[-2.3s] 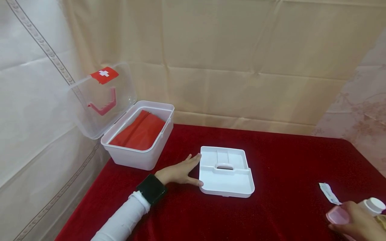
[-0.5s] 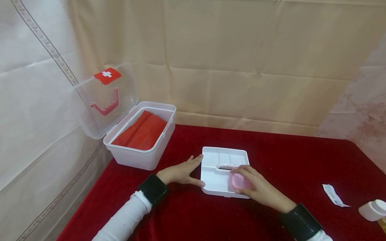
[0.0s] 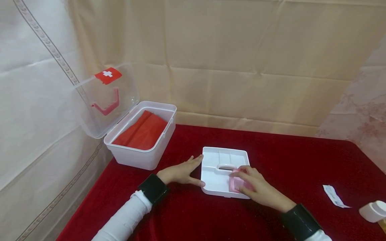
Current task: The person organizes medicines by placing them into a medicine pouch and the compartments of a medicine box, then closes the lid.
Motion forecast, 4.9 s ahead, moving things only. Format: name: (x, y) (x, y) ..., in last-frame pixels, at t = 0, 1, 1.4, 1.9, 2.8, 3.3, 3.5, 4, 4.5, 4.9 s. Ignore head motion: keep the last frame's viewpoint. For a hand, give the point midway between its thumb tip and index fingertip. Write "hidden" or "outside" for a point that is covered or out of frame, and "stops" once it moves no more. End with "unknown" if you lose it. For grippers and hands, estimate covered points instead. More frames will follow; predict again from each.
small white medicine sachet: (334, 196) (334, 196) (334, 196) (332, 195) (330, 194) (328, 190) (323, 184) (286, 164) (246, 153) (228, 155)
right hand: (233, 184) (239, 182) (266, 174) (307, 184) (328, 200) (330, 192) (327, 187) (289, 168) (248, 158) (231, 159)

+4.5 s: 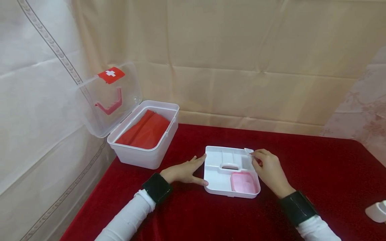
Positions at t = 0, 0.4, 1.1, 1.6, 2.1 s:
small white medicine sachet: (249, 152) (231, 155) (229, 157) stops
right hand: (252, 158) (234, 158) (231, 161) (230, 161) unknown

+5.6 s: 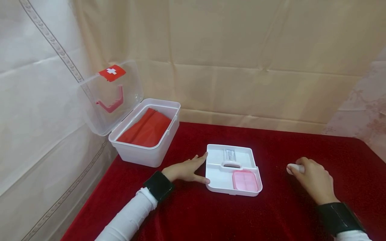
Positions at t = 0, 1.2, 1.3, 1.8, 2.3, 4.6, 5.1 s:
white pill bottle: (296, 169) (247, 156) stops
right hand: (293, 166) (246, 153) (246, 154) (243, 157) (247, 162) unknown

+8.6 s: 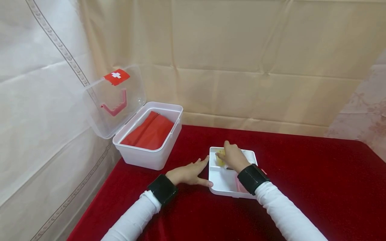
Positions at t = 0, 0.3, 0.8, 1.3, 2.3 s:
left hand: (212, 170) (211, 170) (212, 171) (215, 170) (238, 165)
right hand: (221, 151) (233, 152) (255, 166) (257, 178) (255, 182)

